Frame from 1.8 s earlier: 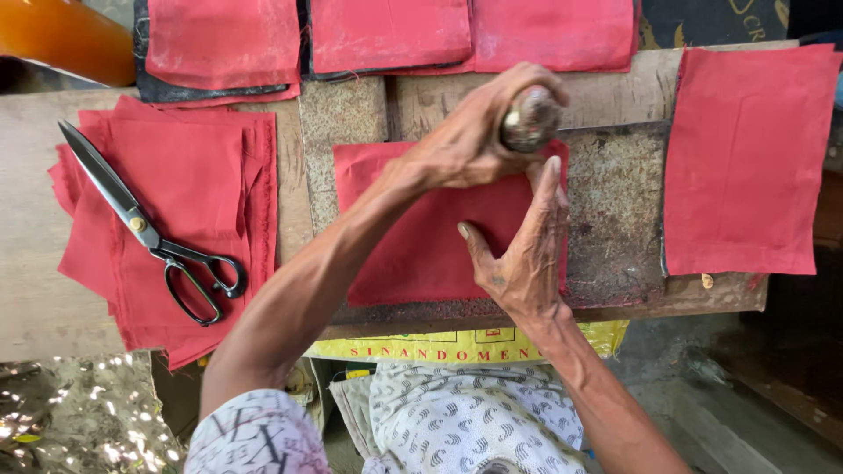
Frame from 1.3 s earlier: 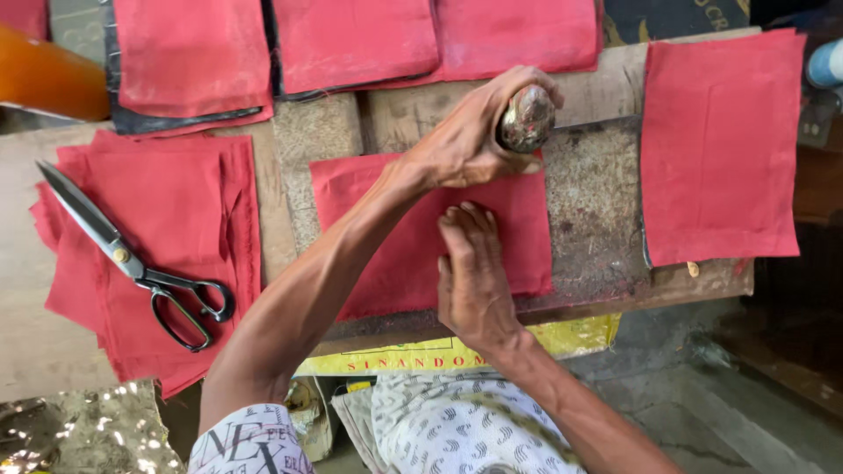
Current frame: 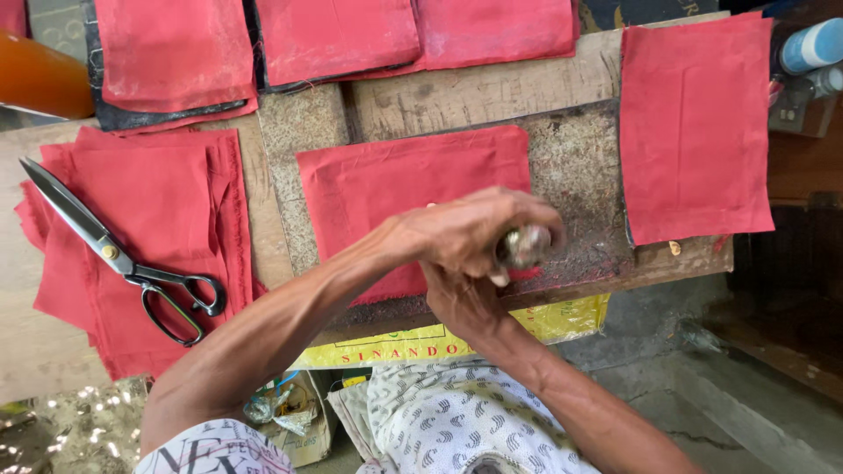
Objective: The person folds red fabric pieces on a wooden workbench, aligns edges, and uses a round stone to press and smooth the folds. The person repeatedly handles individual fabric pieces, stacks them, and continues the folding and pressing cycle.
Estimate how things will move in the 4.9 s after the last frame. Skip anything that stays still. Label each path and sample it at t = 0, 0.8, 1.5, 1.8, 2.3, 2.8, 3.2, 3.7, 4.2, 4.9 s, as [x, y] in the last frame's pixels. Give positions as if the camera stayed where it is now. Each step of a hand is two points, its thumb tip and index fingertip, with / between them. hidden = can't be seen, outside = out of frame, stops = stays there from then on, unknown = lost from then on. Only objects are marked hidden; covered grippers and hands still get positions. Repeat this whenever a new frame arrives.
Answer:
amber jar with crusted stone-like top: [523, 246] [534, 262] [511, 124] [332, 157] [195, 210] [192, 241] [126, 255] stops
red fabric piece: [414, 204] [414, 204] [414, 204] [414, 204] [400, 242] [671, 147] [640, 176] stops
red fabric piece with crease: [495, 29] [495, 29] [495, 29] [495, 29] [495, 29] [495, 29] [495, 29] [495, 29] [495, 29] outside
left hand: [507, 256]/[559, 223] [526, 277]/[582, 248] [502, 170]/[540, 105] [365, 199]/[364, 132] [265, 222]/[177, 162] [265, 244]/[155, 196] [215, 245]/[204, 245] [468, 47]/outside [445, 29]/outside [357, 140]/[349, 111]
right hand: [435, 266]/[414, 231] [431, 273]/[409, 230] [432, 267]/[412, 196] [439, 256]/[420, 188] [439, 228]/[421, 129] [750, 172]/[777, 125] [687, 91]/[699, 62] outside outside outside

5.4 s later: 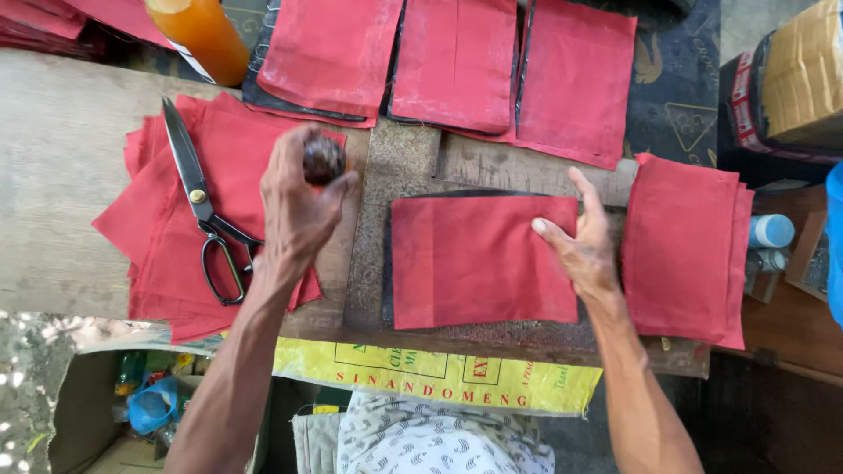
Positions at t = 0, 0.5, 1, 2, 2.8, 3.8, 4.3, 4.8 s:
red fabric piece with crease: [483, 261] [473, 249] [469, 257] [449, 322] [452, 302] [456, 248] stops
black zippered panel: [461, 195] [475, 179] [458, 213] [458, 213] [458, 213] hidden hidden hidden
left hand: [356, 176]/[316, 125] [393, 177]/[389, 152] [432, 231]/[439, 195] [413, 334]/[408, 243] [388, 256]/[374, 232] [392, 191]/[377, 169] [391, 189]/[378, 166] [388, 187]/[375, 160]
right hand: [534, 228]/[571, 172] [530, 227]/[588, 180] [518, 233]/[565, 174] [542, 264]/[572, 203] [525, 285]/[546, 236] [533, 212]/[556, 174] stops

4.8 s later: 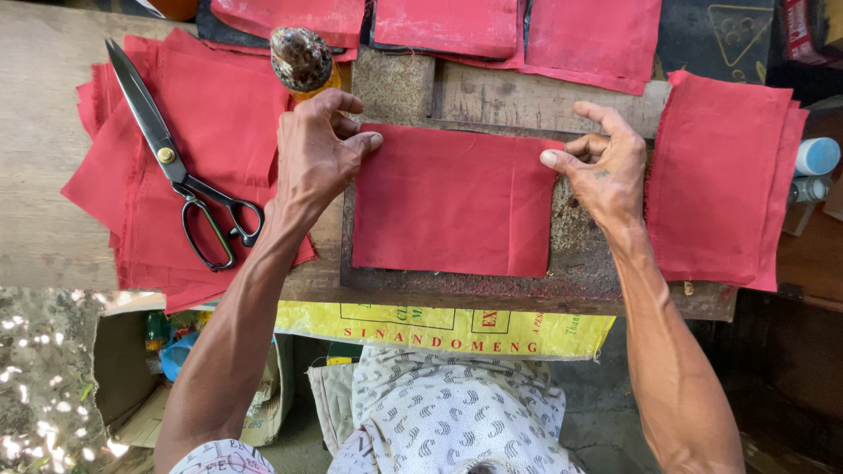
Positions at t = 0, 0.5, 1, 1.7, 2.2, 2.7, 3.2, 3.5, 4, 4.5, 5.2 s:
left hand: [374, 136]/[355, 101] [374, 141]/[356, 97] [373, 140]/[354, 95] [377, 138]/[356, 97] [373, 154]/[370, 152] [374, 174]/[392, 143] [409, 189]/[405, 147] [418, 198]/[428, 151] [446, 200]/[461, 148] [442, 196]/[416, 139] [414, 198]/[391, 143]
right hand: [544, 157]/[577, 110] [545, 153]/[576, 95] [547, 154]/[579, 90] [546, 151]/[575, 90] [541, 156]/[561, 113] [572, 182]/[581, 123] [552, 179]/[578, 128] [557, 185]/[573, 133] [506, 178]/[495, 127] [505, 187]/[519, 126] [537, 192]/[554, 137]

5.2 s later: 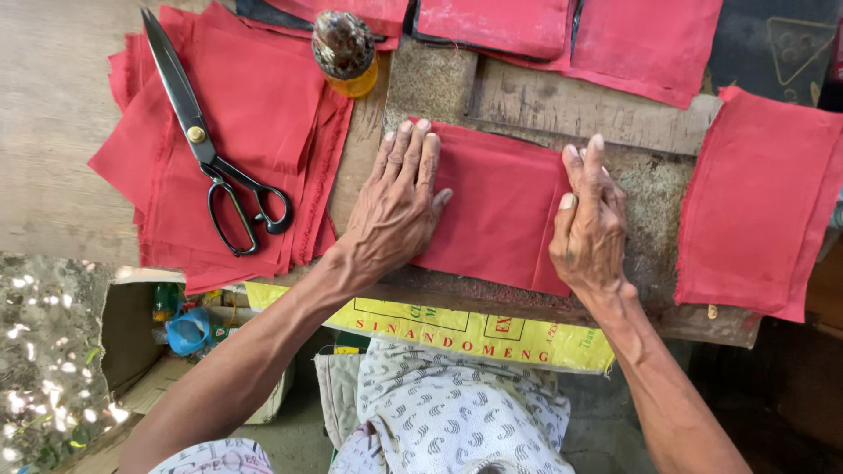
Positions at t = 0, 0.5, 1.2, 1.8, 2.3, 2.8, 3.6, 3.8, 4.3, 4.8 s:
left hand: [444, 192]/[426, 134] [376, 238]/[380, 238] [436, 299]/[440, 279] [491, 269]/[484, 297] [492, 265]/[489, 295] [489, 264]/[489, 293] [425, 228]/[408, 252] [421, 225]/[406, 251] [438, 245]/[429, 260] [426, 247]/[408, 274]
right hand: [572, 197]/[598, 142] [558, 190]/[558, 157] [459, 261]/[456, 214] [522, 140]/[509, 109] [503, 168]/[511, 113] [477, 255]/[514, 145] [468, 278]/[485, 156] [461, 185]/[482, 127] [470, 193]/[470, 146] [452, 196]/[458, 148]

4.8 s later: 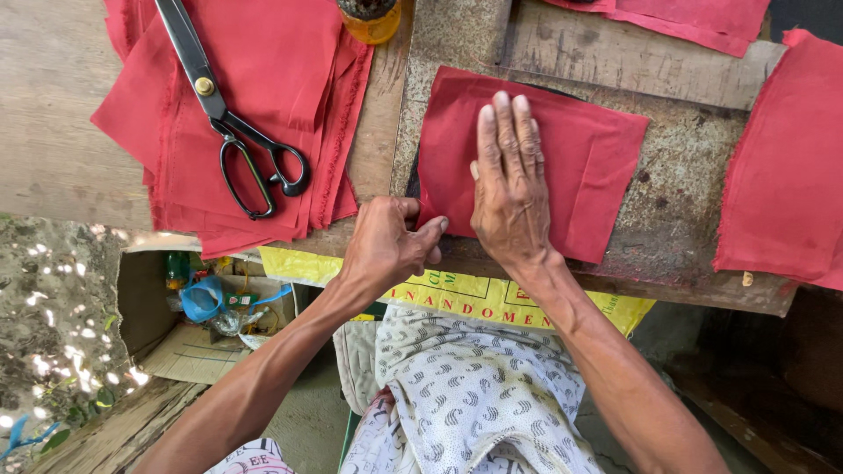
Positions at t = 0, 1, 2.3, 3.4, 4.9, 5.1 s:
red fabric piece with crease: [527, 165] [524, 167] [525, 168] [532, 172] [524, 182] [521, 177]
left hand: [446, 219]/[426, 247] [428, 218]/[422, 240] [411, 211]/[416, 239] [417, 224]/[406, 254] [500, 151]/[503, 116] [510, 184]/[527, 129]
right hand: [474, 164]/[486, 109] [447, 192]/[464, 123] [424, 195]/[429, 114] [408, 201]/[439, 112] [394, 295]/[377, 259] [461, 299]/[447, 274]

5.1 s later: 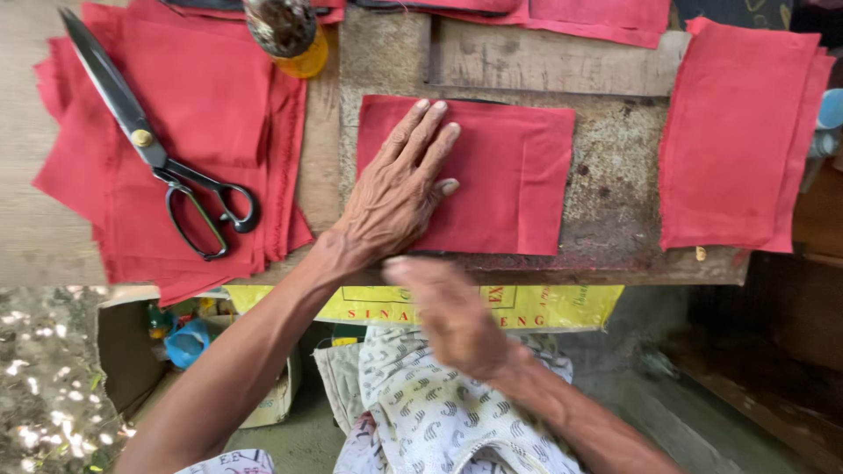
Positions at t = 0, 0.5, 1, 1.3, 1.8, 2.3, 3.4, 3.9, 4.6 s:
red fabric piece with crease: [464, 175] [464, 162] stops
left hand: [454, 183]/[458, 129] [465, 175]/[469, 120] [463, 175]/[468, 120] [464, 175]/[469, 119] [464, 175]/[469, 121] [465, 174]/[468, 119] [464, 177]/[468, 122] [466, 177]/[476, 127] [461, 183]/[482, 140]
right hand: [420, 301]/[401, 279] [578, 198]/[605, 147] [560, 250]/[592, 174] [547, 254]/[558, 214] [553, 234]/[553, 220] [541, 258]/[556, 216] [534, 254]/[550, 208] [541, 210]/[542, 205] [548, 235]/[593, 180]

